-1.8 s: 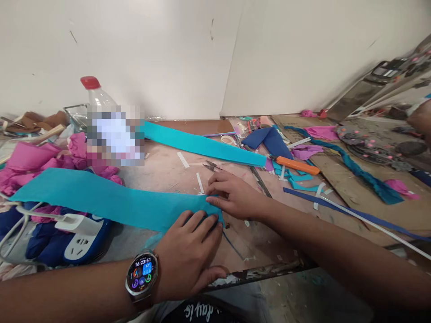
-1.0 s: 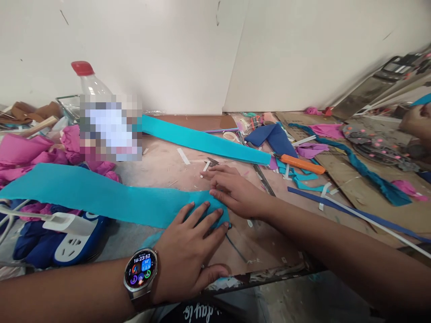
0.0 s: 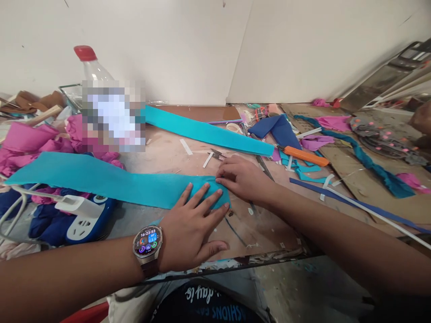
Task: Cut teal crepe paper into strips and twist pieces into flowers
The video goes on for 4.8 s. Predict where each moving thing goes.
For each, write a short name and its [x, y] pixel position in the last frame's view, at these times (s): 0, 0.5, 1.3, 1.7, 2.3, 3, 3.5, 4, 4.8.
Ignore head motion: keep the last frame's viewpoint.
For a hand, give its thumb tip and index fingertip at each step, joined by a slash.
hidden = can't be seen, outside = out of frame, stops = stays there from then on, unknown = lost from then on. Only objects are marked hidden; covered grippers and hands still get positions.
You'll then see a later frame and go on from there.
left hand: [227, 248]/[231, 208] [228, 247]/[230, 206] [228, 242]/[223, 194] [225, 235]/[220, 194] [226, 231]/[223, 192] [227, 234]/[223, 193] [227, 235]/[224, 194] [226, 235]/[225, 194] [225, 231]/[221, 193]
right hand: [217, 179]/[218, 181] [217, 182]/[215, 179] [219, 179]/[216, 170] [219, 179]/[224, 179] [222, 174]/[216, 178] [217, 185]/[214, 186] [217, 186]/[210, 185] [221, 188]/[211, 188] [221, 187]/[213, 193]

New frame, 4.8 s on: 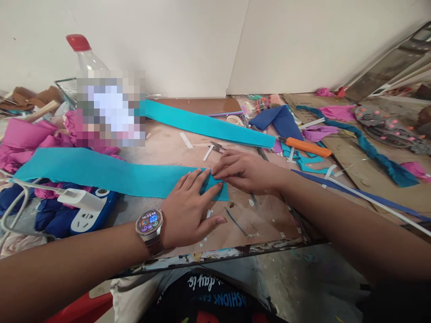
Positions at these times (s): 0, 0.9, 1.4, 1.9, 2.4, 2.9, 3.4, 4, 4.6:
left hand: [226, 221]/[222, 185] [226, 220]/[219, 190] [225, 220]/[218, 186] [226, 218]/[213, 178] [226, 218]/[213, 180] [226, 217]/[213, 181] [225, 218]/[213, 181] [227, 220]/[217, 181] [226, 219]/[217, 180]
right hand: [222, 179]/[214, 185] [227, 179]/[210, 182] [227, 178]/[210, 181] [230, 177]/[212, 181] [231, 176]/[220, 185] [236, 177]/[229, 188] [234, 178]/[228, 186] [236, 178]/[232, 189] [232, 174]/[223, 183]

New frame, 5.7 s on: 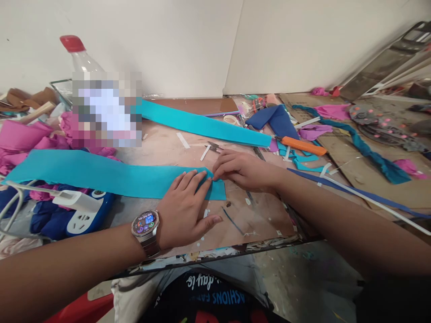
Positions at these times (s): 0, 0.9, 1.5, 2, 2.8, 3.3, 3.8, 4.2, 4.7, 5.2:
left hand: [223, 218]/[214, 179] [223, 218]/[214, 179] [218, 220]/[211, 188] [216, 219]/[211, 189] [215, 218]/[212, 188] [217, 218]/[214, 187] [219, 218]/[210, 187] [218, 217]/[210, 179] [216, 219]/[215, 187] [217, 219]/[213, 187]
right hand: [220, 174]/[212, 182] [218, 179]/[211, 183] [219, 179]/[211, 185] [219, 179]/[209, 187] [219, 180]/[209, 189] [219, 181]/[209, 189] [220, 182]/[212, 190] [227, 183]/[224, 197] [234, 180]/[229, 192] [234, 183]/[233, 195]

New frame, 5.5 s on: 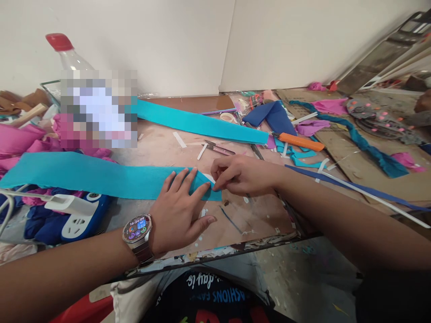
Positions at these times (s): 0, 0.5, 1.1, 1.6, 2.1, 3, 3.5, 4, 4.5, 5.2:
wide teal crepe paper strip: [115, 179] [114, 179] [89, 185] [79, 188] [88, 181] [92, 180] stops
left hand: [214, 218]/[210, 185] [213, 210]/[207, 180] [198, 167]/[195, 168] [182, 165]/[183, 171] [176, 172]/[181, 168] [186, 179]/[186, 182] [186, 176]/[186, 184] [186, 179]/[189, 182] [184, 178]/[188, 182] [186, 181]/[189, 183]
right hand: [226, 184]/[215, 193] [220, 185]/[215, 191] [210, 184]/[205, 160] [194, 165]/[194, 162] [202, 165]/[198, 164] [194, 179]/[193, 175] [191, 179]/[191, 178] [192, 182]/[190, 170] [194, 180]/[188, 173] [194, 182]/[190, 180]

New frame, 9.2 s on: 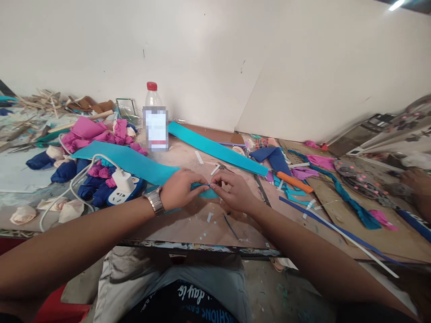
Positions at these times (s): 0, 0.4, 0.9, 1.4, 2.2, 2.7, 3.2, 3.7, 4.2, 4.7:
left hand: [210, 187]/[208, 188] [208, 181]/[206, 185] [209, 184]/[207, 187] [199, 184]/[207, 188] [209, 183]/[208, 185] stops

